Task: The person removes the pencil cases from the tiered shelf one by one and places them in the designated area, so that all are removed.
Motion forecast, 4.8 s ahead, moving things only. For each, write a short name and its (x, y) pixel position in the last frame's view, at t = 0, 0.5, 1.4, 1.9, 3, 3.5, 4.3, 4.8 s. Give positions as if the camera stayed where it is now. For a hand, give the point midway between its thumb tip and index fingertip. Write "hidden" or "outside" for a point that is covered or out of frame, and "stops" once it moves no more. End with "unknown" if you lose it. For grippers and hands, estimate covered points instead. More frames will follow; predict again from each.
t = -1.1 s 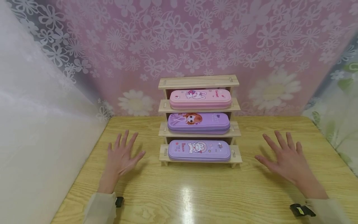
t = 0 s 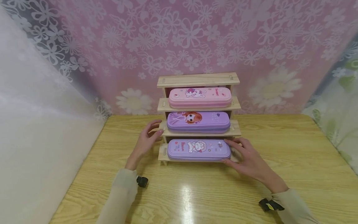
lavender bunny pencil case: (199, 149) (200, 151) (226, 156) (252, 155) (284, 143) (272, 134) (257, 135) (253, 134)
right hand: (228, 152) (227, 155) (252, 156) (280, 155) (311, 148) (294, 144) (271, 150) (271, 140)

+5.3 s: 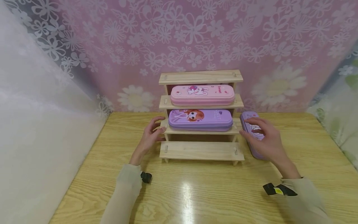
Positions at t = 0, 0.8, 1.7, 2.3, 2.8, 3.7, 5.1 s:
purple cartoon girl pencil case: (201, 119) (201, 120) (213, 128) (233, 132) (256, 130) (294, 127) (282, 133)
right hand: (247, 128) (227, 123) (236, 132) (258, 138) (281, 141) (317, 139) (294, 147)

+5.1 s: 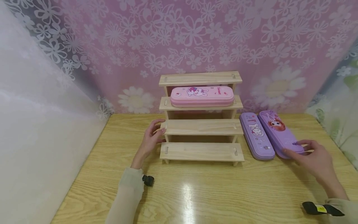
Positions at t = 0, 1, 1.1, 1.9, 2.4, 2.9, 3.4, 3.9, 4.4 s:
pink bunny pencil case: (202, 95) (202, 95) (202, 95) (202, 95) (202, 96) (204, 98) (209, 101) (216, 105) (237, 109)
right hand: (294, 148) (275, 123) (271, 120) (237, 101) (229, 99) (231, 103) (233, 107) (240, 111) (262, 118)

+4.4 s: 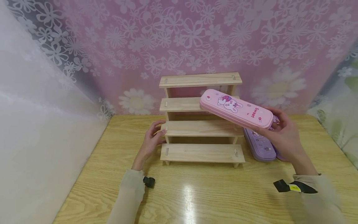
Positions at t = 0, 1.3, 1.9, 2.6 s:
pink bunny pencil case: (237, 110) (305, 121) (309, 129) (304, 133)
right hand: (262, 119) (322, 131) (327, 139) (320, 149)

